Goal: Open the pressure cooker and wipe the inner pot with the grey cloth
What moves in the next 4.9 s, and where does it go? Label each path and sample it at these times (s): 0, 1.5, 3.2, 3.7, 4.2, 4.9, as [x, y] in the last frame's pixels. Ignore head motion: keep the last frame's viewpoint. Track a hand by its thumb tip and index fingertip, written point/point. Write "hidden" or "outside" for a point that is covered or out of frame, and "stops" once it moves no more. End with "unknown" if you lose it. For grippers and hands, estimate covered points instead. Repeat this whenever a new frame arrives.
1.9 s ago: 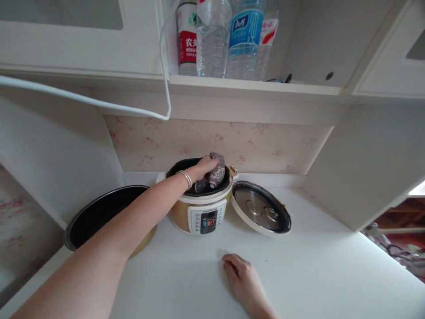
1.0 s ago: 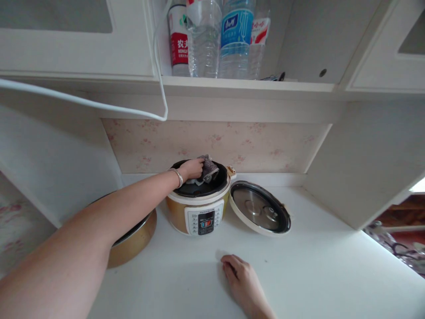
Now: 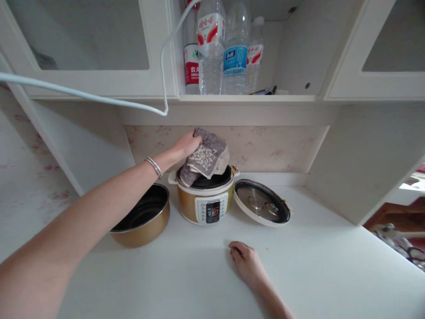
grey patterned cloth: [207, 157] [246, 255] stops
gold inner pot with black lining: [141, 215] [141, 215] [198, 156] [203, 167] [204, 173] [204, 172]
left hand: [200, 141]/[201, 142] [74, 242]/[76, 236] [169, 143]/[175, 147] [179, 161]/[183, 166] unknown
right hand: [235, 248]/[228, 249] [165, 220]/[172, 211] [221, 152]/[221, 146] [224, 165]/[223, 164] [224, 172]/[222, 171] [225, 173]/[228, 169]

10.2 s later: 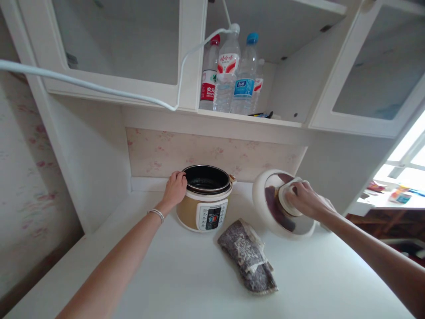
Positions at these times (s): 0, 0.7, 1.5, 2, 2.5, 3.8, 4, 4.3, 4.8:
white and brown cooker lid: [284, 204] [268, 198] [213, 169] [206, 173] [207, 174] stops
right hand: [287, 191]/[290, 187] [261, 175]/[266, 176] [209, 160]/[212, 157] [198, 164]/[202, 161] [198, 160]/[199, 161] [197, 160]/[198, 162] [196, 160]/[199, 161] [200, 161]/[201, 162] [200, 162]/[202, 162]

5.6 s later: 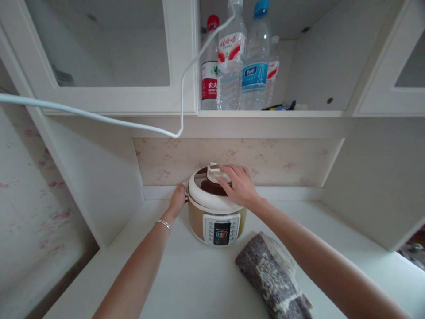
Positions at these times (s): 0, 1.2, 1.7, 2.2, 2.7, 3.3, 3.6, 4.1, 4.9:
grey patterned cloth: [274, 276] [275, 283] [200, 178] [237, 173] [211, 161] [218, 191] [233, 184] [236, 176] [188, 176]
left hand: [184, 186]/[190, 187] [259, 286]/[269, 267] [180, 180]/[185, 162] [226, 165]/[240, 161] [203, 165]/[208, 165] [213, 206]/[223, 192] [261, 204]/[264, 198] [264, 185]/[262, 183] [190, 169]/[190, 166]
right hand: [220, 180]/[220, 173] [305, 257]/[301, 266] [289, 246]/[285, 247] [228, 197]/[223, 189] [229, 198]/[224, 188] [248, 194]/[241, 187] [279, 224]/[276, 223] [284, 242]/[278, 242] [238, 211]/[236, 201]

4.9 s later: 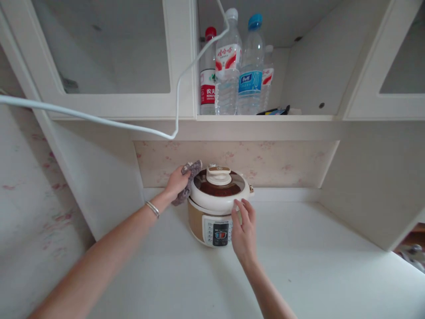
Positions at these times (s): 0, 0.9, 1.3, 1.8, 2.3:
grey patterned cloth: [188, 177] [247, 174] [210, 161] [206, 186] [246, 176]
left hand: [190, 170]/[190, 168] [246, 173]/[249, 175] [207, 163]/[208, 159] [200, 197]/[212, 190] [262, 191]/[263, 193]
right hand: [235, 211]/[234, 201] [239, 213]/[238, 201] [241, 216]/[239, 204] [240, 217]/[240, 206] [246, 252]/[243, 250]

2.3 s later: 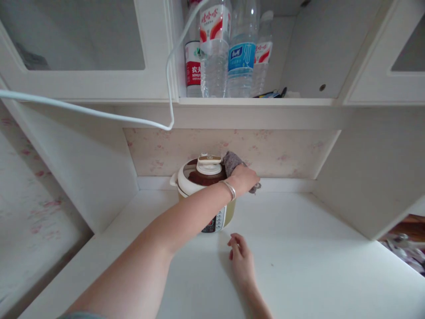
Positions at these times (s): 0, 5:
grey patterned cloth: [236, 167] [347, 296]
left hand: [251, 182]/[252, 184] [204, 261]/[208, 258]
right hand: [232, 240]/[230, 238] [225, 249]/[222, 249]

